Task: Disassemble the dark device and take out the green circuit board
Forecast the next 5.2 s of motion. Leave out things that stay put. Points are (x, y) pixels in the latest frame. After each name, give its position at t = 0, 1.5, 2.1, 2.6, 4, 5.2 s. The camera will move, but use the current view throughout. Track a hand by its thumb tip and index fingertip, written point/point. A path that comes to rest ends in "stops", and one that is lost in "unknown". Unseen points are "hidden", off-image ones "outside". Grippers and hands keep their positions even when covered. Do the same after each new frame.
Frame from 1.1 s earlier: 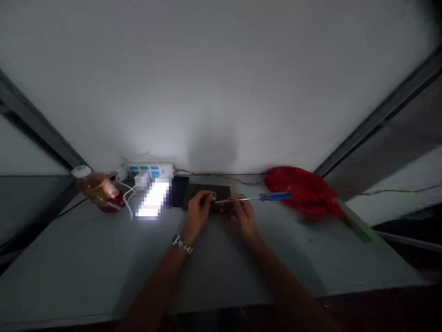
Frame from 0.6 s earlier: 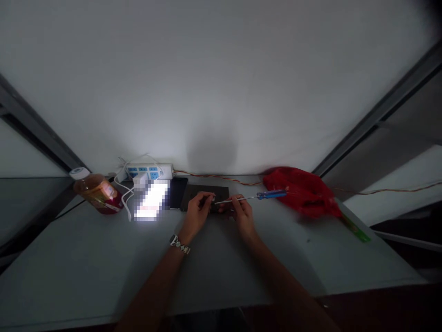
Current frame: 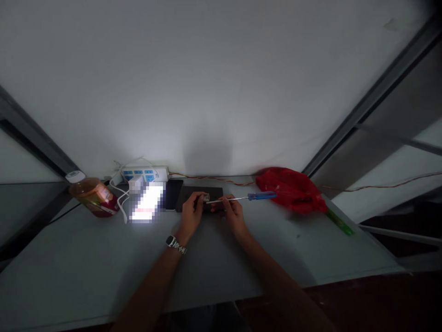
blue-handled screwdriver: (245, 198) (251, 189) (224, 171) (217, 176) (223, 171) (221, 172)
left hand: (204, 196)/(207, 195) (212, 208)/(213, 207) (214, 207)/(215, 205) (213, 206)/(215, 206) (220, 195)/(222, 197) (219, 195)/(219, 195)
right hand: (224, 197)/(221, 200) (228, 194)/(226, 200) (216, 187)/(215, 188) (212, 192)/(210, 192) (218, 181)/(218, 181) (215, 182)/(222, 189)

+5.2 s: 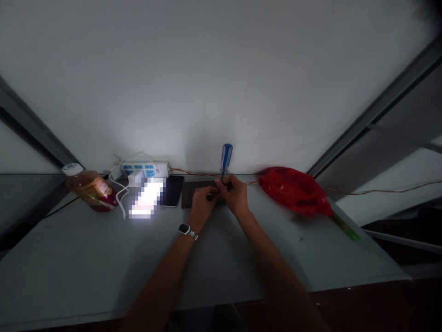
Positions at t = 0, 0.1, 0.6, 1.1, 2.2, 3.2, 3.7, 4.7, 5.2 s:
blue-handled screwdriver: (224, 170) (227, 169) (227, 171) (226, 170) (230, 170) (243, 190) (238, 192) stops
dark device body with green circuit board: (204, 195) (205, 194) (204, 195) (205, 194) (204, 194) (204, 193) (205, 194) (207, 209) (203, 211)
left hand: (220, 193)/(220, 193) (220, 193)/(222, 193) (222, 195)/(221, 193) (220, 195)/(221, 192) (208, 210)/(218, 203) (207, 212)/(220, 201) (213, 204)/(218, 185) (220, 208)/(223, 197) (219, 201)/(217, 186)
right hand: (216, 180)/(224, 188) (217, 180)/(223, 186) (216, 182)/(223, 189) (218, 183)/(220, 186) (219, 184)/(224, 187) (238, 192)/(235, 192) (234, 193)/(231, 194) stops

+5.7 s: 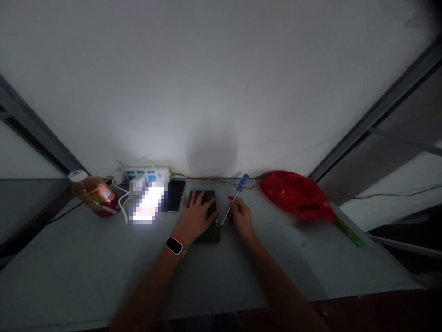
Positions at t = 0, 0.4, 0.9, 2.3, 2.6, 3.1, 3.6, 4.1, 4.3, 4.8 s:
blue-handled screwdriver: (235, 196) (236, 196) (241, 193) (222, 169) stops
left hand: (216, 214)/(214, 200) (217, 213)/(217, 199) (221, 202)/(213, 186) (216, 193)/(219, 191) stops
right hand: (230, 200)/(229, 198) (231, 200)/(229, 198) (235, 197)/(234, 194) (218, 181)/(214, 175) (218, 182)/(214, 171) (217, 180)/(215, 172) (217, 175)/(216, 179) (217, 179)/(214, 175) (216, 178)/(219, 179) (218, 177)/(215, 177)

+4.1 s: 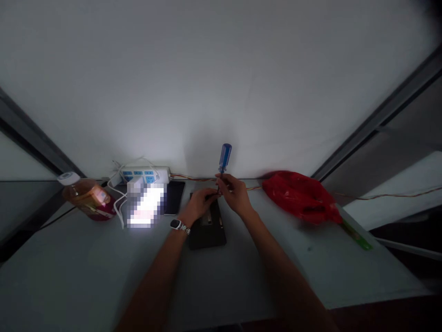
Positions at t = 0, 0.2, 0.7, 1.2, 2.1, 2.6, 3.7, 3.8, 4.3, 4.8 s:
blue-handled screwdriver: (222, 169) (225, 170) (223, 169) (223, 168) (227, 167) (238, 178) (223, 203) (223, 203) (239, 174) (241, 189)
left hand: (219, 196)/(222, 194) (219, 195)/(221, 194) (218, 196)/(221, 194) (218, 196)/(222, 194) (218, 196)/(220, 194) (217, 200)/(218, 201) (214, 199)/(218, 200) (215, 199)/(218, 200) (216, 198)/(217, 199) (209, 196)/(210, 197)
right hand: (218, 181)/(215, 177) (217, 180)/(221, 180) (219, 179)/(216, 178) (220, 178)/(218, 179) (222, 178)/(219, 176) (232, 184)/(229, 182) (219, 201)/(217, 199) (219, 201)/(218, 199) (233, 177)/(233, 171) (238, 186)/(238, 184)

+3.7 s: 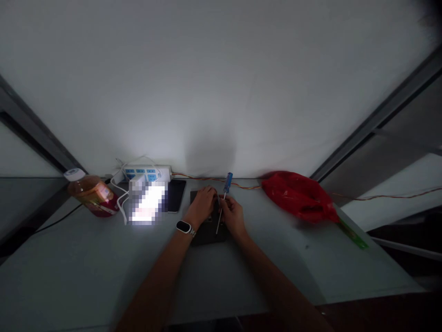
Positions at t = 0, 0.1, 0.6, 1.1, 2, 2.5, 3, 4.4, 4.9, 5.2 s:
blue-handled screwdriver: (224, 200) (224, 200) (239, 173) (241, 187) (238, 202) (235, 210) stops
dark device body with green circuit board: (209, 217) (209, 217) (208, 218) (206, 217) (215, 214) (215, 214) (216, 214) (210, 214) (214, 215) (205, 207)
dark device cover: hidden hidden hidden hidden hidden hidden hidden (210, 211) (213, 213) (234, 200)
left hand: (215, 197)/(219, 198) (215, 197)/(218, 198) (217, 197)/(218, 197) (210, 194)/(211, 195) (194, 198)/(198, 198) (196, 200)/(199, 194) (210, 208)/(203, 193) (194, 191)/(210, 193) unknown
right hand: (220, 198)/(218, 197) (220, 198)/(218, 197) (234, 175)/(234, 170) (239, 185)/(238, 183) (231, 198)/(230, 199) (232, 210)/(231, 209) (231, 209)/(230, 204) (228, 212)/(223, 207) (223, 209)/(221, 215) (244, 198)/(238, 201)

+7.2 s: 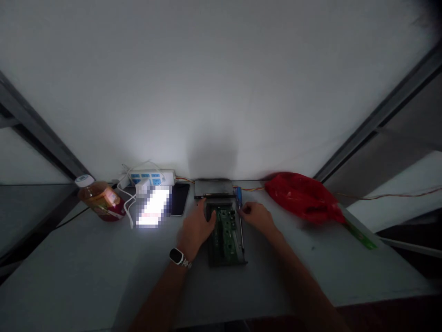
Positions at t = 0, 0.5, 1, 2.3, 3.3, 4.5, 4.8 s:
blue-handled screwdriver: (241, 215) (234, 188) (212, 180) stops
left hand: (214, 211)/(205, 199) (226, 198)/(229, 196) (214, 199)/(217, 196) (214, 200)/(217, 197) (214, 206)/(214, 199) (215, 198)/(220, 196) (216, 198)/(220, 196)
right hand: (240, 209)/(243, 214) (232, 186)/(236, 191) (213, 186)/(210, 183) (215, 188)/(208, 181) (214, 178)/(219, 183) (213, 179)/(217, 181) (213, 181)/(214, 181)

